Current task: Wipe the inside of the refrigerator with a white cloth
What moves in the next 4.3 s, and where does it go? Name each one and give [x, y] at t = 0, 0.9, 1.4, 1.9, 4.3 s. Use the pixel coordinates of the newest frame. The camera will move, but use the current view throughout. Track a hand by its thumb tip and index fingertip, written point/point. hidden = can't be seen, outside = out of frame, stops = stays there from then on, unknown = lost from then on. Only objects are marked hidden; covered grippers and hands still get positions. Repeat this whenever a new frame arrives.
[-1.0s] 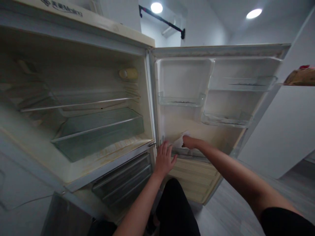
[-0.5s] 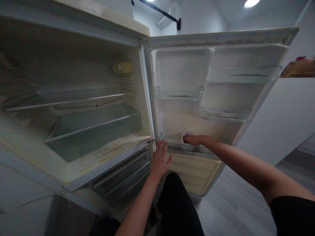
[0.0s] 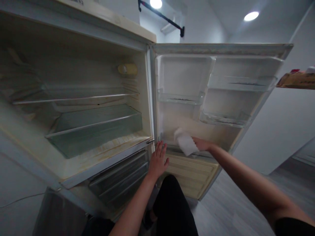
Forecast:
white cloth: [190, 142] [199, 149] [223, 141] [218, 159] [194, 168]
upper refrigerator door: [209, 100] [204, 98] [198, 100] [198, 99] [203, 109]
left hand: [167, 158]/[166, 144] [177, 151]/[174, 143] [179, 148]/[176, 146] [179, 148]/[175, 146] [168, 164]/[165, 147]

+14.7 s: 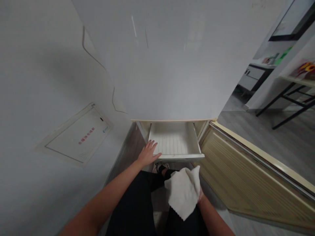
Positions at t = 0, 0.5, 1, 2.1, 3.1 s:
white cloth: hidden [182, 194] [176, 134] [177, 135] [177, 139]
left hand: [161, 154]/[159, 147] [161, 155]/[158, 155] [161, 156]/[158, 157] stops

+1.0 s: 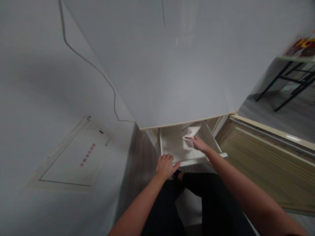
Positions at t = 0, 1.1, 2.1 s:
right hand: [187, 136]/[184, 138] [188, 139]/[193, 128] [189, 147]/[193, 133]

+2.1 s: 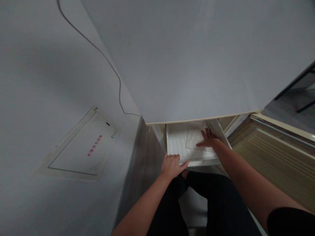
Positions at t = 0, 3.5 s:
white cloth: [196, 136] [206, 154]
left hand: [188, 162]/[179, 162] [191, 165]/[180, 151]
right hand: [196, 145]/[202, 131] [207, 154]/[214, 161]

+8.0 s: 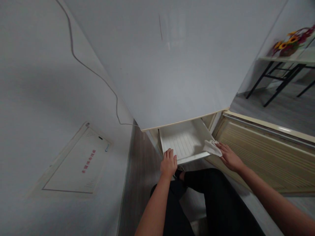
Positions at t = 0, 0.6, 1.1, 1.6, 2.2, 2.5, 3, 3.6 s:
white cloth: [212, 148] [163, 151] [162, 156] [161, 161] [214, 156] [206, 163] [192, 175] [183, 178]
left hand: [175, 156]/[174, 150] [156, 176]/[152, 169] [158, 174]/[159, 169] [159, 173]/[161, 168] [160, 172]/[160, 167] [169, 174]/[164, 164] [166, 173]/[164, 166] [159, 171]/[161, 168]
right hand: [217, 155]/[212, 149] [159, 170]/[159, 158] unknown

